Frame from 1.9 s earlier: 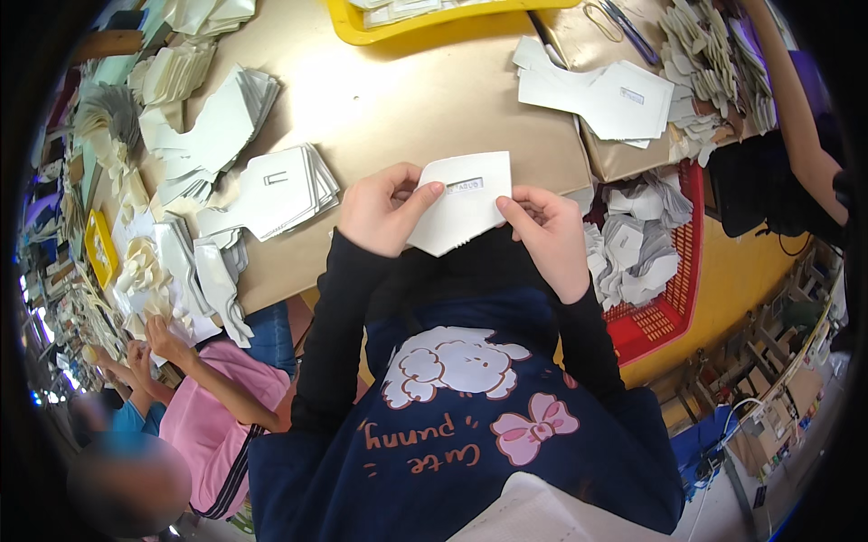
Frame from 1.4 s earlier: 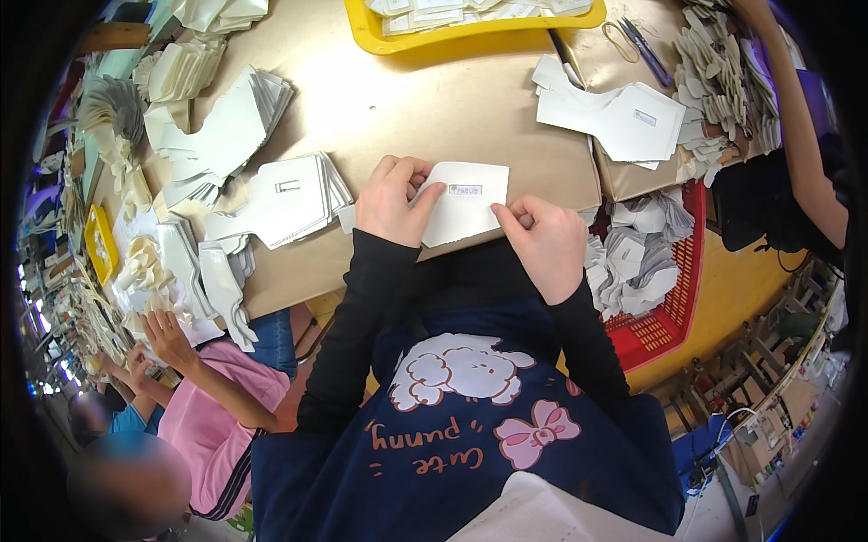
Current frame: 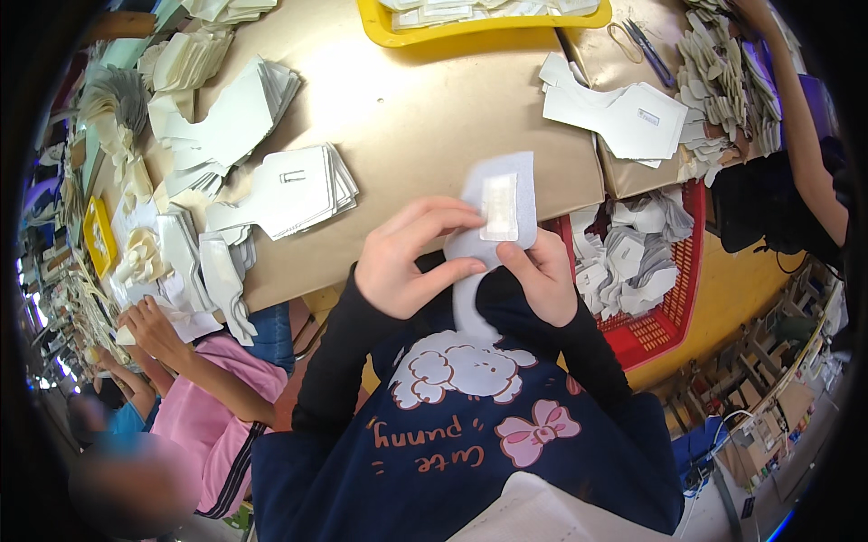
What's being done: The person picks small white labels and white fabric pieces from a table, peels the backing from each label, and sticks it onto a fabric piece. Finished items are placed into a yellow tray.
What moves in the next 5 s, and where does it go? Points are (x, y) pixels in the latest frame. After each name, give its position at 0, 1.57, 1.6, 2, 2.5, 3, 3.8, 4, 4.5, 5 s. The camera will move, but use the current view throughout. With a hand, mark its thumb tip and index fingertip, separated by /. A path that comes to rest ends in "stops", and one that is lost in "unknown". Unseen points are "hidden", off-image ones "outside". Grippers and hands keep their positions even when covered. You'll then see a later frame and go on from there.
white fabric piece with slot: (477, 237) (520, 177) stops
small white label: (499, 206) (478, 210) (478, 203) (461, 176) (454, 168) (470, 181) (475, 192) (476, 192) (485, 199) (494, 207)
purple thread snips: (650, 54) (650, 54) (650, 54) (635, 39) (597, 152) (527, 233) (513, 218) (513, 218) (515, 216) (522, 216)
left hand: (473, 258)/(478, 219) (461, 211)/(459, 194) (464, 205)/(458, 185) (440, 176)/(437, 159) (464, 183)/(440, 144) (484, 199)/(458, 156) (492, 212)/(464, 167) (494, 215)/(467, 169) unknown
right hand: (493, 251)/(483, 245) (491, 211)/(485, 206) (495, 204)/(489, 195) (651, 55)/(651, 42) (602, 138)/(574, 121) (529, 216)/(493, 178) (520, 226)/(499, 189) stops

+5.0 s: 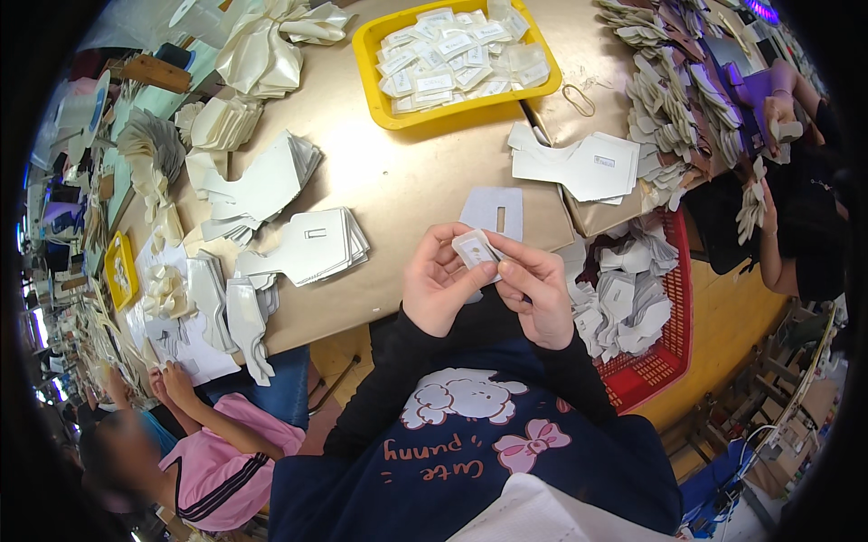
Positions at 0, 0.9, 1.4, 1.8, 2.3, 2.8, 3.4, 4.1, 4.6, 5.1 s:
white fabric piece with slot: (490, 218) (490, 218) (490, 218) (490, 218) (490, 218) (490, 218) (490, 218) (487, 233) (487, 241) (492, 234)
small white label: (476, 251) (477, 262) (484, 271) (489, 271) (490, 274) (467, 255) (469, 237) (461, 225) stops
purple thread snips: (499, 256) (496, 255) (495, 254) (499, 250) (500, 254) (555, 282) (629, 116) (592, 102) stops
left hand: (488, 269)/(471, 233) (479, 261)/(479, 255) (484, 271)/(485, 261) (489, 268)/(489, 258) (490, 270)/(489, 265) (465, 250)/(462, 243) (438, 233)/(441, 222) (444, 231)/(432, 216) (472, 273)/(473, 229) (474, 270)/(471, 226)
right hand: (501, 264)/(483, 235) (498, 268)/(481, 240) (500, 265)/(482, 236) (504, 260)/(489, 235) (507, 265)/(491, 238) (549, 283)/(546, 250) (625, 119)/(632, 97) (519, 213)/(527, 200) (496, 230)/(521, 205) (551, 232)/(567, 207)

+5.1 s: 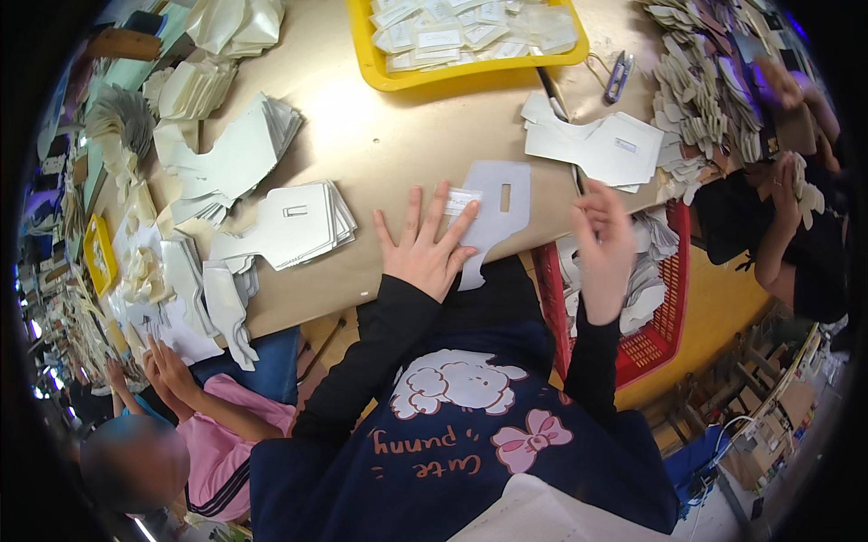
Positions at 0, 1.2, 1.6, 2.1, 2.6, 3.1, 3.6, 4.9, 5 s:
white fabric piece with slot: (494, 211) (536, 284) (457, 256) (460, 246) (465, 227) stops
left hand: (472, 249)/(471, 202) (488, 296)/(469, 263) (413, 269)/(427, 271) (433, 262)/(419, 218) (452, 214)/(439, 197) stops
right hand: (561, 217)/(581, 191) (569, 344)/(570, 288) (514, 262)/(517, 239) (508, 255)/(514, 250) (510, 217)/(514, 200) (506, 218)/(507, 203) stops

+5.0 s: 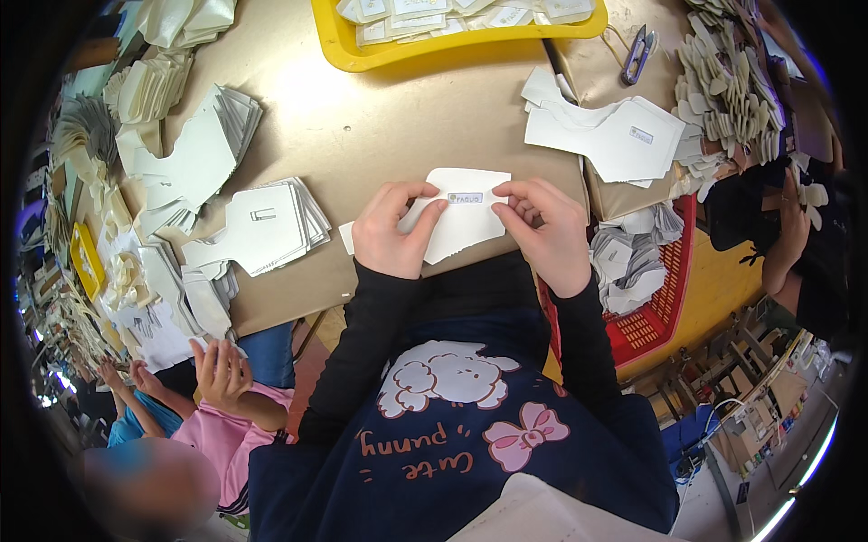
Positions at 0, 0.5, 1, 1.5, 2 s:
left hand: (439, 201)/(427, 190) (438, 199)/(427, 190) (440, 200)/(434, 194) (445, 205)/(443, 184) (445, 213)/(441, 194)
right hand: (500, 210)/(500, 194) (500, 211)/(499, 193) (500, 207)/(499, 191) (478, 209)/(474, 177) (497, 208)/(497, 185)

